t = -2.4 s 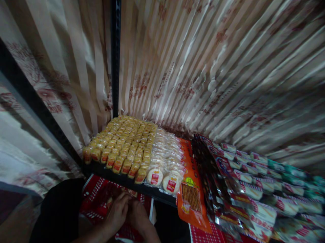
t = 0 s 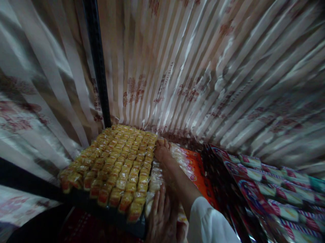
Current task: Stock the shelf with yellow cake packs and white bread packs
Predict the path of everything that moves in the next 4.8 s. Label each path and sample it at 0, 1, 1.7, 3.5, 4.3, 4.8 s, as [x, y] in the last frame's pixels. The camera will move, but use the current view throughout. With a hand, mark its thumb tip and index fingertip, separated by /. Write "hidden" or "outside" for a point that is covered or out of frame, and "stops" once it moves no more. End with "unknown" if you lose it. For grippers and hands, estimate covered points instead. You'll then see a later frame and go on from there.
left hand: [184, 221]/[176, 195] [186, 226]/[178, 197] [185, 233]/[179, 203] [132, 226]/[142, 215] [133, 220]/[141, 213] [129, 223]/[140, 220]
right hand: [157, 148]/[155, 143] [158, 147]/[157, 142] [166, 152]/[162, 147] [155, 166]/[156, 155] [154, 139]/[150, 137] [153, 138]/[154, 134]

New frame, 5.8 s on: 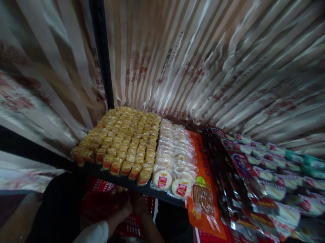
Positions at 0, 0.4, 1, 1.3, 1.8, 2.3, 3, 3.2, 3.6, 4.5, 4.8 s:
yellow cake pack: hidden hidden [130, 199] [131, 204] [133, 204] [142, 205] [162, 194] [174, 189] [189, 157] [185, 120] [182, 118]

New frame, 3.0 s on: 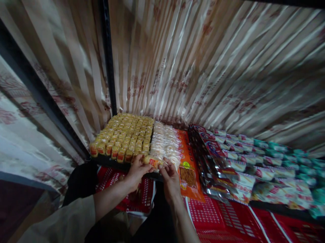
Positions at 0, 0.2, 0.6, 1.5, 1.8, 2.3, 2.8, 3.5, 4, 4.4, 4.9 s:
yellow cake pack: [153, 162] [161, 159] [172, 142] [170, 120] [168, 119] [161, 121] [159, 121] [168, 117] [159, 124] [157, 126] [157, 127]
row of round white bread packs: [157, 142] [157, 142] [157, 143] hidden hidden hidden [161, 158] [160, 152] [157, 148] stops
left hand: [154, 164]/[147, 157] [163, 160]/[155, 155] [164, 163]/[163, 152] unknown
right hand: [160, 165]/[163, 159] [164, 161]/[166, 157] [171, 141]/[173, 139] [171, 118]/[172, 118] [169, 117]/[171, 117] [161, 120]/[161, 118] [158, 121]/[159, 120] [169, 116]/[172, 113] [160, 124]/[160, 120] [159, 127]/[158, 123] [157, 128]/[156, 125]

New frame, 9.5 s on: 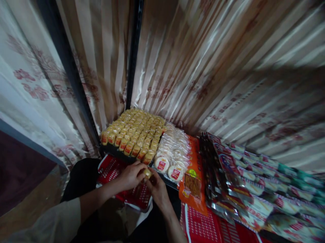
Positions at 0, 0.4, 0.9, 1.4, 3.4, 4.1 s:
yellow cake pack: [147, 173] [172, 147] [175, 126] [175, 119] hidden [159, 126]
row of round white bread packs: [166, 149] [166, 149] [170, 149] [168, 152] [168, 155] [166, 148]
left hand: [143, 174]/[147, 172] [161, 155]/[166, 148] [176, 152]/[171, 140] [174, 144]/[170, 134] [170, 143]/[170, 135] [175, 162]/[179, 157]
right hand: [145, 178]/[146, 168] [173, 150]/[173, 146] [175, 127]/[177, 125] [175, 122]/[177, 118] unknown

